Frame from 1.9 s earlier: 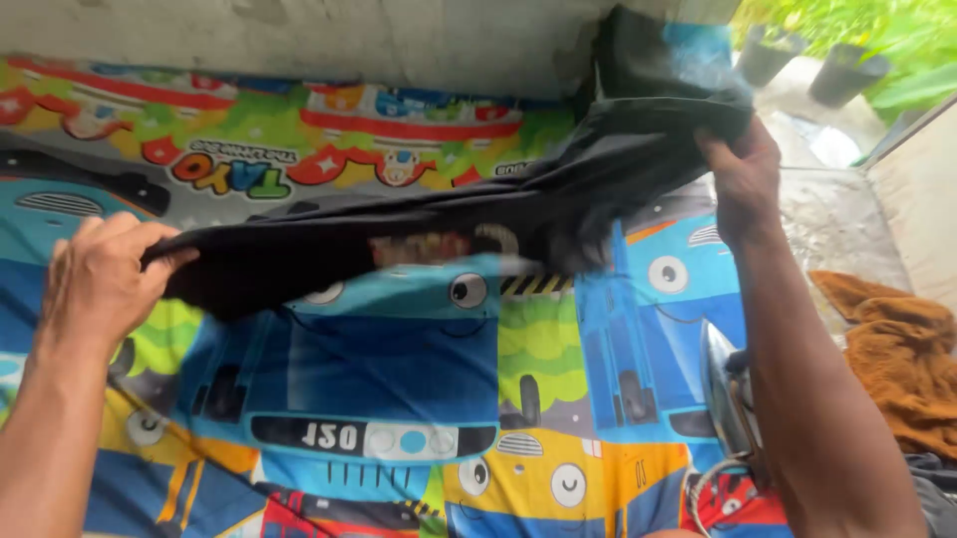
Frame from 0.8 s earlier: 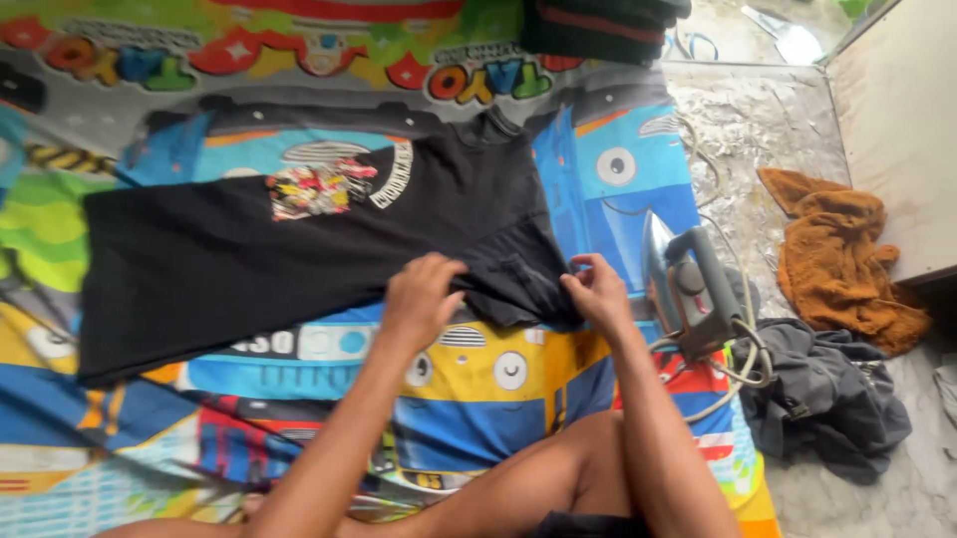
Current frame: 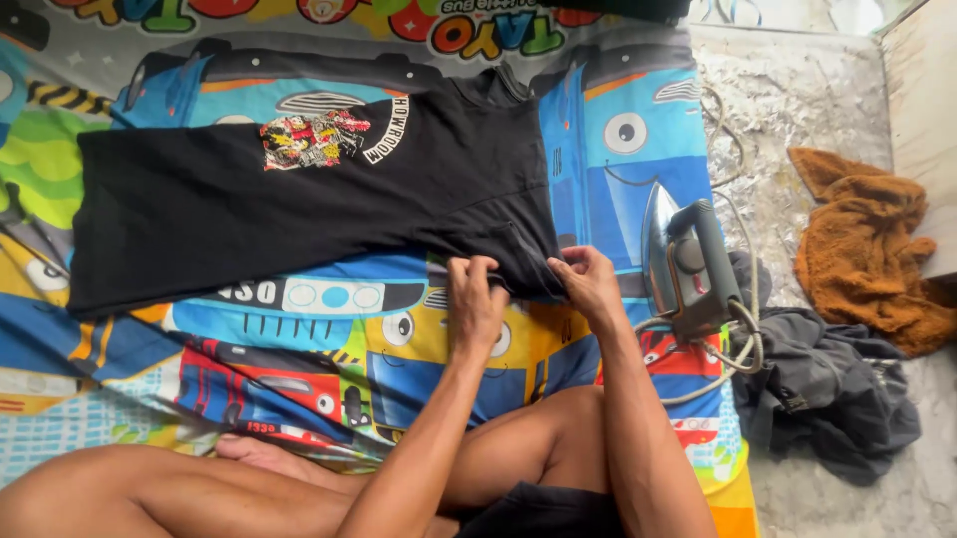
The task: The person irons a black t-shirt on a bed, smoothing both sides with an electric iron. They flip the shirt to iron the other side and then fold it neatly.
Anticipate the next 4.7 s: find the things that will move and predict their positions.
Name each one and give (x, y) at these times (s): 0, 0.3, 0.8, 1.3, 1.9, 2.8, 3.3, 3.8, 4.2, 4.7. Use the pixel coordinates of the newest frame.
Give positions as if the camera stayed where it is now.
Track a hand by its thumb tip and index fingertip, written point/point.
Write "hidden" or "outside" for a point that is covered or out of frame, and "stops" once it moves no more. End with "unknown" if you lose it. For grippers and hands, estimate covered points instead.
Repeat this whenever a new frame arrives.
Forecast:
black printed t-shirt: (329, 197) (339, 200) (330, 199) (335, 192) (360, 175) (346, 190) (344, 196) (355, 192) (337, 196) (353, 212)
left hand: (497, 288)/(494, 266) (482, 320)/(481, 303) (508, 263)/(512, 253) (452, 120)/(449, 120) (486, 73)/(458, 67) (484, 324)/(488, 283) (316, 286)/(328, 277) (135, 284)/(147, 274) (143, 252)/(148, 245) (165, 121)/(150, 135)
right hand: (548, 263)/(560, 257) (564, 258)/(571, 260) (554, 268)/(567, 269) (550, 139)/(552, 148) (535, 102)/(548, 108) (539, 265)/(559, 273) (495, 256)/(508, 228) (407, 240)/(386, 210) (395, 227)/(399, 198) (450, 77)/(469, 86)

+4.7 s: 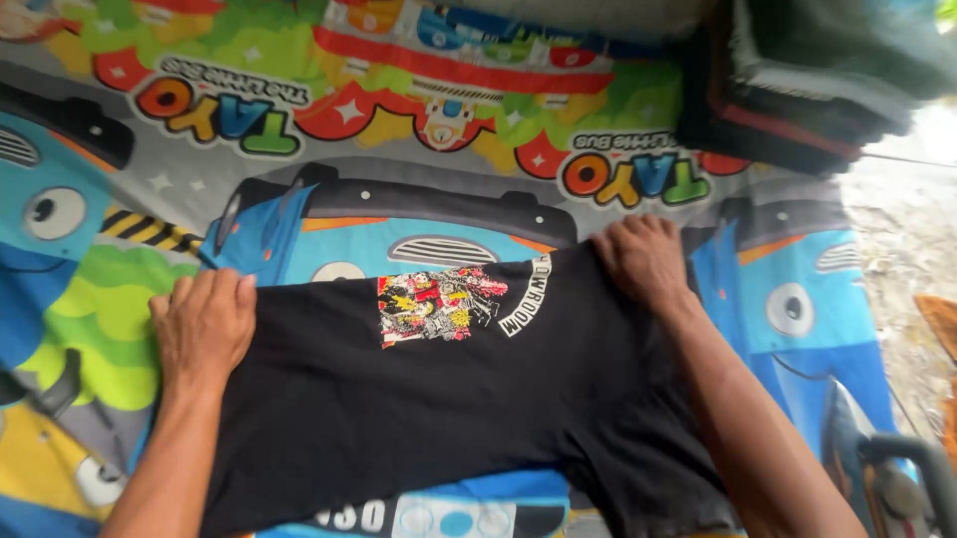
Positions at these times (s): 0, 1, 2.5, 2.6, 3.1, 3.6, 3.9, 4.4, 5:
black printed t-shirt: (456, 381) (428, 379) stops
electric iron: (885, 478) (885, 478) (872, 493) (883, 503) (683, 430) (664, 400) (694, 443) (690, 455) (692, 401)
left hand: (250, 278)/(230, 297) (574, 482)/(592, 418) (691, 390)/(685, 341) (669, 425)/(665, 370) (632, 478)/(611, 414) (629, 486)/(625, 423) (651, 529)/(640, 498) (659, 487)/(650, 467) (644, 343)/(646, 310)
right hand: (594, 237)/(612, 245) (711, 409)/(739, 379) (901, 488)/(943, 490) (910, 480)/(920, 488) (712, 410)/(721, 419) (681, 369)/(698, 383) (719, 422)/(736, 437) (709, 440)/(727, 449) (707, 383)/(725, 396)

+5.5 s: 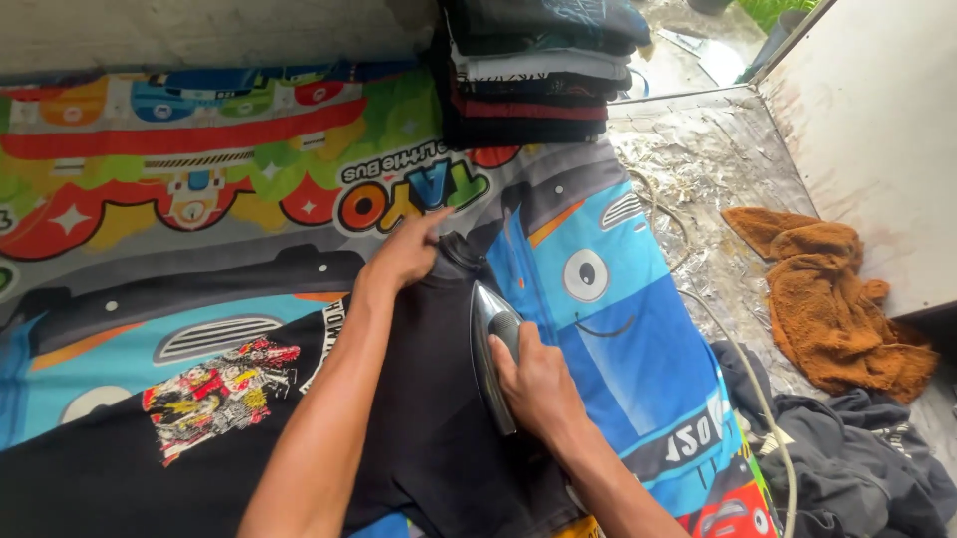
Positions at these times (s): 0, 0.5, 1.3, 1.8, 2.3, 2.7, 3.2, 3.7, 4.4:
electric iron: (502, 359) (504, 354) (505, 350) (504, 353) (503, 349) (497, 314) (519, 377) (546, 446) (564, 464)
left hand: (430, 253)/(452, 212) (448, 239)/(452, 238) (438, 192)/(432, 206) (421, 236)/(425, 237) (469, 224)/(448, 226) (473, 221)/(446, 225) (468, 245)/(450, 235) (484, 438)/(463, 389) (485, 435)/(463, 386)
right hand: (495, 339)/(518, 350) (494, 340)/(518, 352) (495, 337)/(519, 349) (493, 338)/(517, 351) (495, 333)/(519, 346) (490, 283)/(513, 297) (510, 352)/(535, 358) (534, 425)/(563, 426) (551, 436)/(576, 438)

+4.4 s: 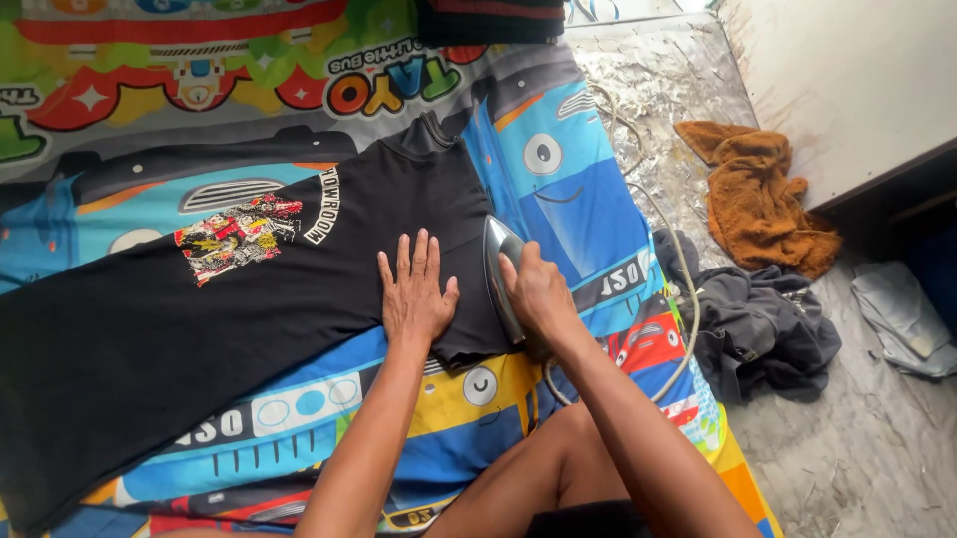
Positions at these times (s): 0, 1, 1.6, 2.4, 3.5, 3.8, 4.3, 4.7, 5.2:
black printed t-shirt: (269, 299) (269, 299) (269, 299) (257, 311) (260, 314) (259, 313) stops
electric iron: (513, 284) (415, 290) (448, 311) (501, 300) stops
left hand: (453, 278)/(434, 237) (342, 316)/(315, 283) (343, 316)/(313, 282) (412, 328)/(412, 322) (448, 359)/(450, 355) (449, 358)/(451, 341) (452, 367)/(445, 358) (437, 350)/(442, 333) (455, 345)/(448, 348)
right hand: (501, 258)/(523, 268) (399, 278)/(423, 267) (446, 304)/(465, 288) (503, 286)/(522, 284) stops

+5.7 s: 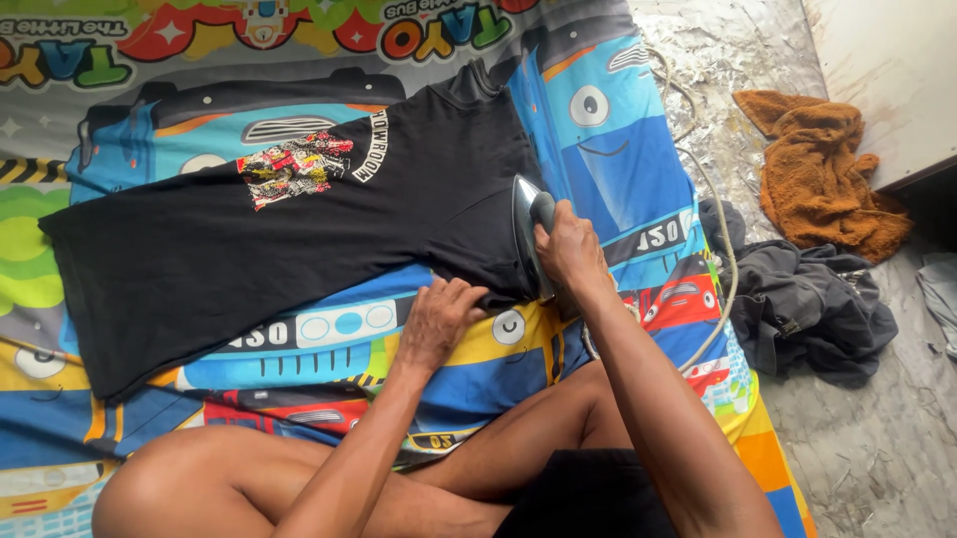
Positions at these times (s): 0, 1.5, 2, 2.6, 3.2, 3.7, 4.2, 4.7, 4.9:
electric iron: (537, 239) (535, 239) (535, 237) (537, 239) (480, 239) (532, 227) (527, 198) (513, 152) (515, 152)
left hand: (485, 309)/(483, 293) (487, 284)/(478, 268) (480, 286)/(470, 286) (480, 308)/(470, 312) (474, 324)/(477, 311) (472, 325)/(480, 311) (460, 162)/(464, 139) (464, 161)/(456, 126) (463, 140)/(450, 106)
right hand: (539, 226)/(557, 229) (540, 227)/(557, 229) (539, 225)/(557, 227) (541, 227)/(558, 229) (484, 231)/(501, 217) (537, 211)/(556, 210) (526, 206)/(543, 203) (512, 132)/(530, 133) (514, 135)/(532, 138)

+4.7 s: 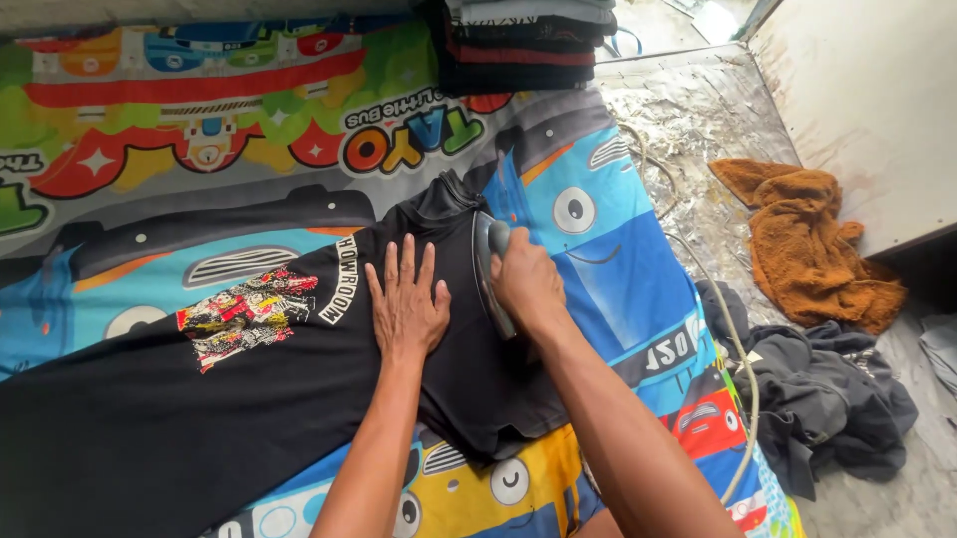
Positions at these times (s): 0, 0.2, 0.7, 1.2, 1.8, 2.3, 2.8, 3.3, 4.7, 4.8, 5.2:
electric iron: (498, 278) (500, 276) (493, 269) (493, 267) (494, 268) (502, 276) (523, 336) (550, 383) (472, 414) (441, 418) (389, 339)
left hand: (442, 285)/(430, 246) (440, 260)/(423, 222) (399, 218)/(364, 225) (377, 189)/(356, 204) (363, 292)/(347, 255) (288, 291)/(252, 264) (478, 402)/(433, 350) (470, 446)/(440, 389) (364, 390)/(370, 385) (284, 386)/(248, 362) (159, 395)/(111, 368)
right hand: (495, 258)/(515, 255) (497, 260)/(517, 258) (493, 250)/(513, 251) (494, 245)/(513, 247) (492, 248)/(510, 248) (498, 254)/(517, 253) (523, 317)/(543, 314) (551, 372)/(571, 369) (484, 406)/(493, 378) (444, 411)/(456, 385) (393, 333)/(408, 311)

